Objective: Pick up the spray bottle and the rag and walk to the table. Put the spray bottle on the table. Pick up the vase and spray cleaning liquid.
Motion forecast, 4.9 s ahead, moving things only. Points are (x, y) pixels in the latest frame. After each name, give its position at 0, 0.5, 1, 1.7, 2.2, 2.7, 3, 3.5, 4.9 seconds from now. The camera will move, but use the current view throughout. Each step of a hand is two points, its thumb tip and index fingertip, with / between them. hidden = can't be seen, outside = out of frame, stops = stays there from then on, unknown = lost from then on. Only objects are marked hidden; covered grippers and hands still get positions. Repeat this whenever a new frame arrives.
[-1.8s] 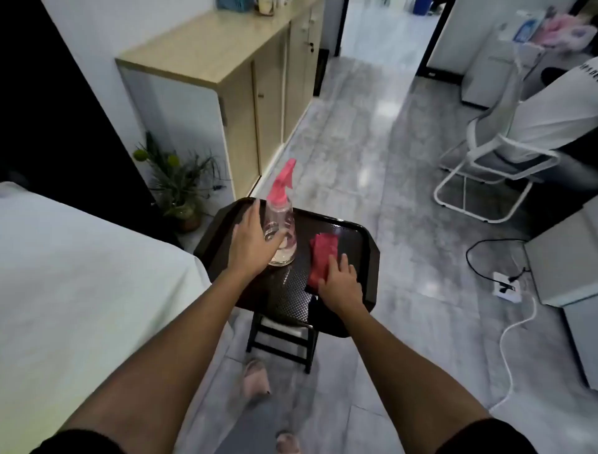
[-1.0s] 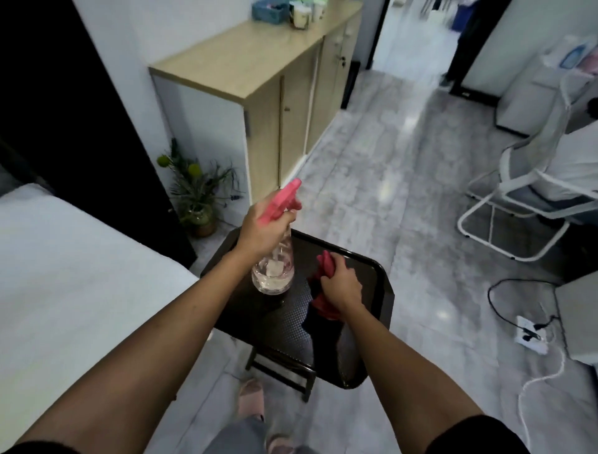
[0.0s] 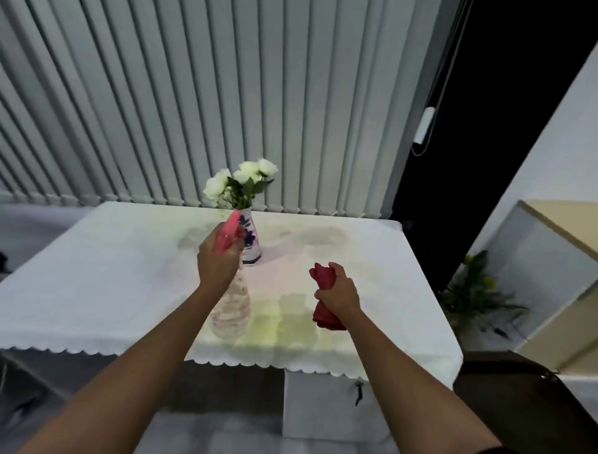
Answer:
clear spray bottle with pink trigger: (231, 290) (167, 242) (166, 235) (174, 229) (175, 226) (165, 202) (157, 187) (154, 200) (157, 207)
dark red rag: (325, 297) (250, 264) (242, 252) (238, 249) stops
blue and white vase with white flowers: (249, 236) (249, 236) (249, 236) (249, 236) (248, 235) (236, 177) (234, 160) (236, 133) (249, 149)
left hand: (243, 240)/(247, 220) (179, 211)/(183, 204) (177, 212)/(178, 206) (187, 216)/(190, 197) (190, 208)/(192, 200) (183, 160)/(189, 152) (178, 137)/(191, 150) (188, 159)/(202, 163) (189, 166)/(196, 170)
right hand: (318, 295)/(330, 265) (264, 270)/(270, 254) (265, 280)/(277, 265) (247, 241)/(262, 230) (234, 237)/(248, 228) (224, 180)/(231, 175) (222, 164)/(229, 157) (214, 129)/(234, 131) (234, 151)/(248, 145)

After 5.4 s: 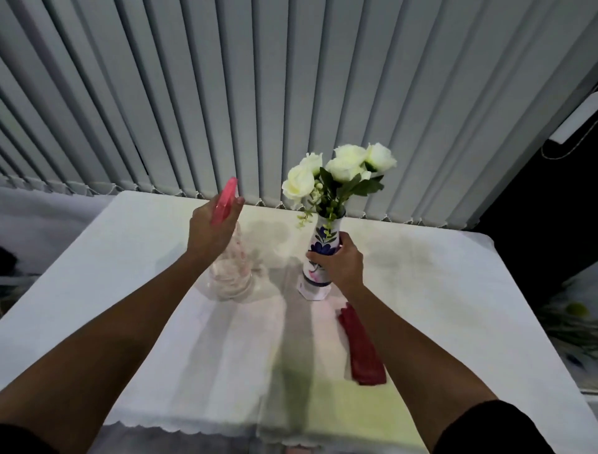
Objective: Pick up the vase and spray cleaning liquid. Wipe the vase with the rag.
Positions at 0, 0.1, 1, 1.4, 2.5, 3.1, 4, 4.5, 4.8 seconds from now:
clear spray bottle with pink trigger: (229, 253) (226, 253) (215, 248) (211, 244) stops
dark red rag: (362, 346) (362, 346) (362, 346) (362, 346) (383, 224) (379, 131) (381, 170) (397, 146) (383, 184)
blue and white vase with white flowers: (323, 248) (322, 254) (318, 263) (317, 266) (326, 189) (333, 143) (343, 148) (349, 166) (336, 143)
left hand: (240, 194)/(234, 180) (237, 196)/(233, 185) (239, 268)/(224, 256) (316, 281)/(297, 257) (335, 210)/(328, 182) (343, 158)/(339, 135) (348, 161)/(344, 136) (352, 179)/(354, 154) (343, 154)/(341, 137)
right hand: (307, 253)/(328, 240) (308, 260)/(326, 248) (302, 271)/(321, 258) (334, 303)/(352, 288) (386, 220)/(393, 192) (364, 157)/(380, 126) (376, 152)/(379, 132) (384, 120)/(382, 110) (361, 192)/(373, 165)

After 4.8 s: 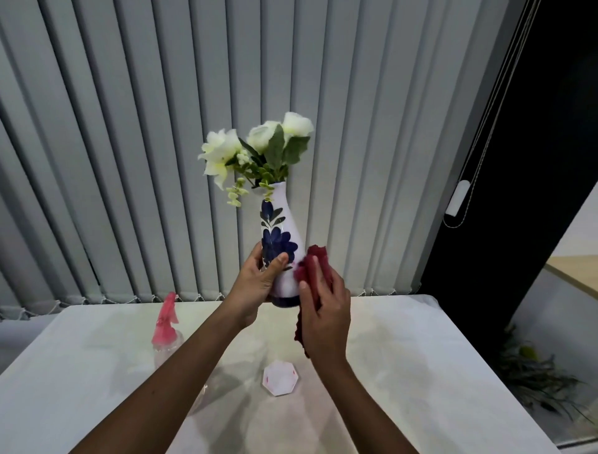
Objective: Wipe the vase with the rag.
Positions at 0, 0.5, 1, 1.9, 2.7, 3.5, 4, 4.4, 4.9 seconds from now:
dark red rag: (309, 281) (310, 276) (300, 265) (314, 244) (297, 242) (288, 261) (293, 240) (293, 225) (283, 246)
blue and white vase with white flowers: (279, 243) (272, 241) (275, 249) (284, 252) (285, 259) (271, 251) (279, 260) (284, 263) (274, 242)
left hand: (285, 251)/(283, 237) (277, 247)/(277, 237) (278, 256)/(282, 245) (294, 270)/(286, 250) (280, 273)/(285, 258) (275, 270)/(273, 251) (282, 279)/(277, 259) (285, 282)/(281, 264) (269, 253)/(277, 249)
right hand: (305, 281)/(311, 257) (299, 284)/(306, 259) (293, 265)/(297, 238) (323, 210)/(297, 209) (300, 240)/(299, 217) (295, 259)/(295, 226) (299, 240)/(298, 212) (307, 229)/(308, 197) (293, 256)/(297, 222)

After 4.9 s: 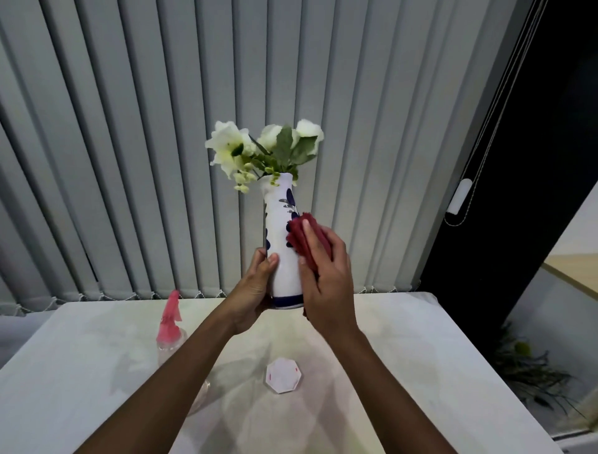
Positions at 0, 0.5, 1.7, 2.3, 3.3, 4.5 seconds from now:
dark red rag: (306, 245) (317, 269) (324, 255) (311, 256) (331, 208) (327, 238)
blue and white vase with white flowers: (283, 240) (278, 225) (293, 235) (285, 241) (312, 262) (307, 261)
left hand: (278, 252)/(285, 247) (288, 247)/(272, 234) (302, 262)/(295, 241) (293, 266)/(292, 247) (323, 287)/(310, 268) (312, 280)/(309, 263)
right hand: (304, 254)/(308, 220) (315, 252)/(313, 228) (320, 238)/(315, 213) (307, 250)/(308, 216) (317, 215)/(325, 190) (321, 221)/(320, 200)

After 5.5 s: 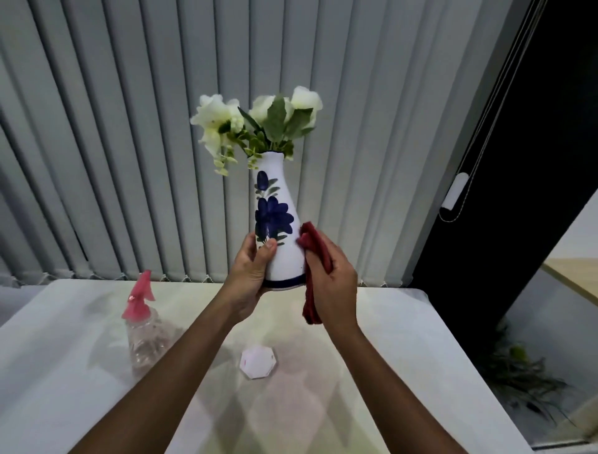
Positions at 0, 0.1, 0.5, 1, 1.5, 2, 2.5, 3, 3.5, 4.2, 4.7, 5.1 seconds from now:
dark red rag: (312, 270) (309, 276) (309, 265) (292, 225) (286, 250) (298, 201) (288, 252) (300, 205) (288, 228) (294, 242) (294, 236) (291, 237)
blue and white vase with white flowers: (276, 220) (275, 223) (270, 224) (268, 236) (260, 211) (274, 221) (268, 213) (275, 217) (265, 203) (265, 206) (263, 204) (257, 209)
left hand: (276, 238)/(277, 229) (276, 241)/(278, 232) (270, 240)/(272, 234) (269, 256)/(274, 242) (253, 225)/(262, 219) (265, 240)/(282, 231) (265, 221)/(270, 219) (271, 240)/(279, 222) (259, 218)/(276, 218) (267, 223)/(268, 215) (269, 220)/(265, 205) (266, 221)/(264, 211)
right hand: (307, 247)/(308, 225) (303, 264)/(304, 238) (303, 244)/(299, 224) (286, 209)/(289, 186) (281, 241)/(282, 215) (291, 178)/(293, 161) (288, 255)/(285, 234) (296, 187)/(294, 174) (287, 227)/(285, 205) (290, 232)/(292, 211) (297, 224)/(297, 201) (291, 223)/(292, 204)

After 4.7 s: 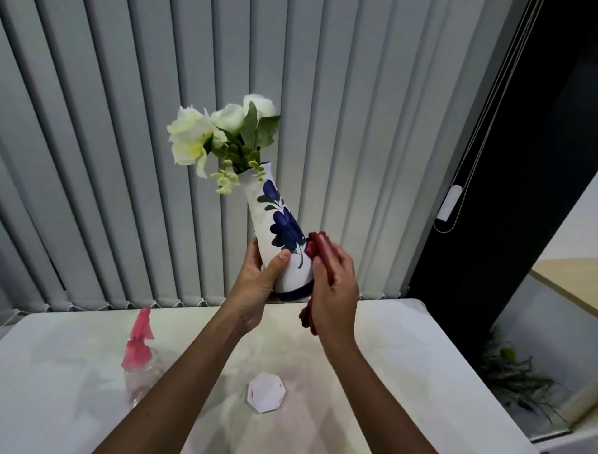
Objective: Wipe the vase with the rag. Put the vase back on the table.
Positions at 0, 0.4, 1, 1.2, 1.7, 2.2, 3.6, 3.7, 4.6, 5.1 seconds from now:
dark red rag: (315, 267) (310, 267) (316, 231) (309, 261) (316, 247) (317, 255) (302, 359) (300, 369) (315, 413) (321, 417)
blue and white vase with white flowers: (278, 232) (273, 237) (289, 260) (279, 241) (291, 250) (288, 252) (270, 306) (269, 321) (270, 363) (274, 360)
left hand: (288, 251)/(279, 232) (284, 252)/(277, 238) (293, 284)/(290, 252) (281, 259)/(281, 244) (292, 272)/(299, 253) (293, 268)/(289, 244) (274, 325)/(269, 303) (276, 340)/(269, 315) (290, 383)/(255, 358) (295, 373)/(259, 357)
right hand: (317, 254)/(317, 229) (310, 252)/(308, 231) (311, 207)/(315, 187) (304, 244)/(310, 219) (312, 246)/(318, 220) (310, 248)/(313, 225) (299, 339)/(296, 315) (296, 347)/(292, 323) (313, 382)/(303, 374) (323, 388)/(312, 376)

